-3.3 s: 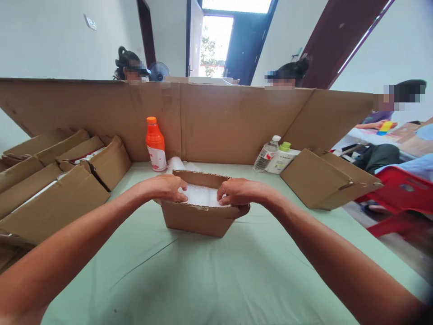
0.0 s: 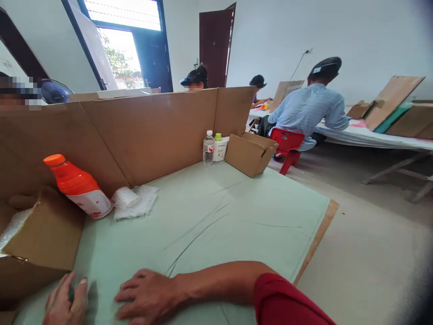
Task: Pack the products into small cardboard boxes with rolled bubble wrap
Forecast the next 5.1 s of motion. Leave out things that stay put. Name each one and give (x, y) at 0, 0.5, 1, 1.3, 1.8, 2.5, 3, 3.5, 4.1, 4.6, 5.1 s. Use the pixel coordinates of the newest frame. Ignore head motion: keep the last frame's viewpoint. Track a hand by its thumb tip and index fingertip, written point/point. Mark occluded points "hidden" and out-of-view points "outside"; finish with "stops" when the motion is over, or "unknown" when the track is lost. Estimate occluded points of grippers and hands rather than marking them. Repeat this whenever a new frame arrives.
open cardboard box with white product carton: (250, 153) (250, 153) (248, 165) (216, 218) (198, 249) (131, 247) (139, 249) (119, 254) (116, 249) (128, 223) (121, 225)
rolled bubble wrap strip: (124, 198) (124, 198) (124, 198) (124, 198) (124, 198) (124, 198) (129, 188) (177, 207) (186, 228) stops
left hand: (86, 279)/(79, 261) (174, 274)/(167, 252) (226, 311)/(221, 284) (168, 313)/(155, 288) outside/(142, 314) (102, 294)/(91, 286) (104, 295)/(90, 289) (104, 296)/(93, 291) (97, 305)/(90, 307) (111, 291)/(92, 271) (109, 295)/(105, 279)

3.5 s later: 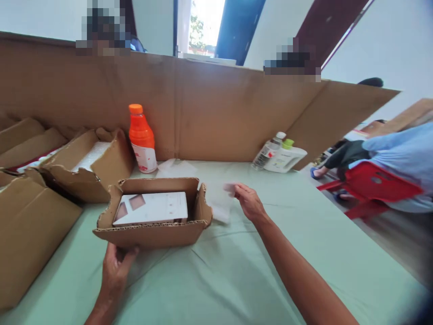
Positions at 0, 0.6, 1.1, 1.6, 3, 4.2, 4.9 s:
open cardboard box with white product carton: (154, 215) (153, 210) (171, 193) stops
rolled bubble wrap strip: (221, 202) (231, 230) (231, 230) (227, 231) (236, 274) (224, 294) (226, 304)
left hand: (137, 243)/(128, 232) (130, 247)/(124, 244) (143, 243)/(131, 216) (140, 245)/(139, 229) (209, 311)/(217, 279) (207, 324)/(214, 294) (198, 308)/(184, 272)
right hand: (233, 186)/(226, 187) (230, 219)/(227, 206) (200, 213)/(197, 202) (219, 265)/(217, 244) (233, 305)/(222, 298) (233, 313)/(222, 295) (230, 309)/(223, 292)

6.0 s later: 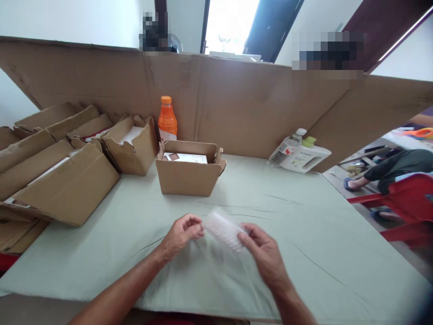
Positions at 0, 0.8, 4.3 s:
rolled bubble wrap strip: (223, 229) (206, 155) (107, 155)
left hand: (201, 225)/(200, 223) (191, 214)/(194, 209) unknown
right hand: (237, 231)/(235, 228) (211, 149)/(212, 152) (149, 225)/(145, 221)

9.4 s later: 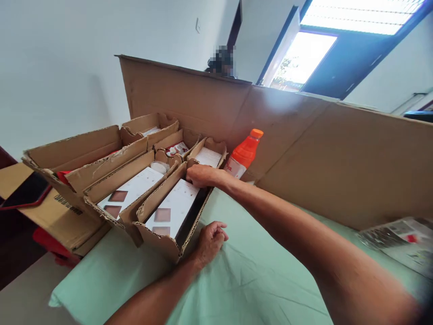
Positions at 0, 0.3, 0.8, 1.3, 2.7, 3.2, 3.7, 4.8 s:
rolled bubble wrap strip: (191, 180) (218, 163) (266, 222) (265, 206) hidden hidden hidden hidden
small bubble wrap piece: hidden hidden (182, 147) (182, 147) (182, 147) (180, 148) (175, 149) (251, 189)
left hand: (222, 236)/(227, 228) (225, 238)/(227, 231) (226, 239)/(226, 232) (226, 240)/(228, 233) (225, 241)/(231, 234) (225, 239)/(231, 231) (225, 239)/(231, 232) (219, 206)/(225, 197)
right hand: (196, 182)/(192, 184) (244, 154)/(237, 155) (281, 196)/(279, 188) (278, 212)/(274, 208) (252, 170)/(250, 165) (178, 157)/(177, 156) (175, 154)/(176, 152) (228, 221)/(221, 216)

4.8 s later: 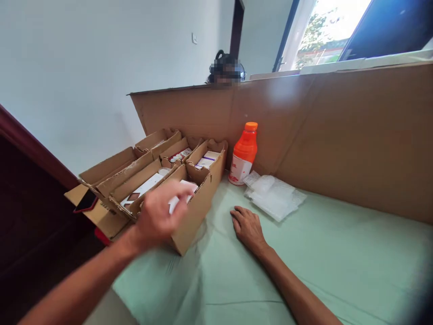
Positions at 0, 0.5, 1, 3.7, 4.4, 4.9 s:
left hand: (189, 196)/(198, 189) (169, 174)/(166, 172) (171, 174)/(168, 169) unknown
right hand: (236, 218)/(230, 214) (238, 219)/(231, 216) (237, 220)/(232, 216) (285, 185)/(290, 163) (261, 184)/(262, 180) (260, 186)/(261, 181)

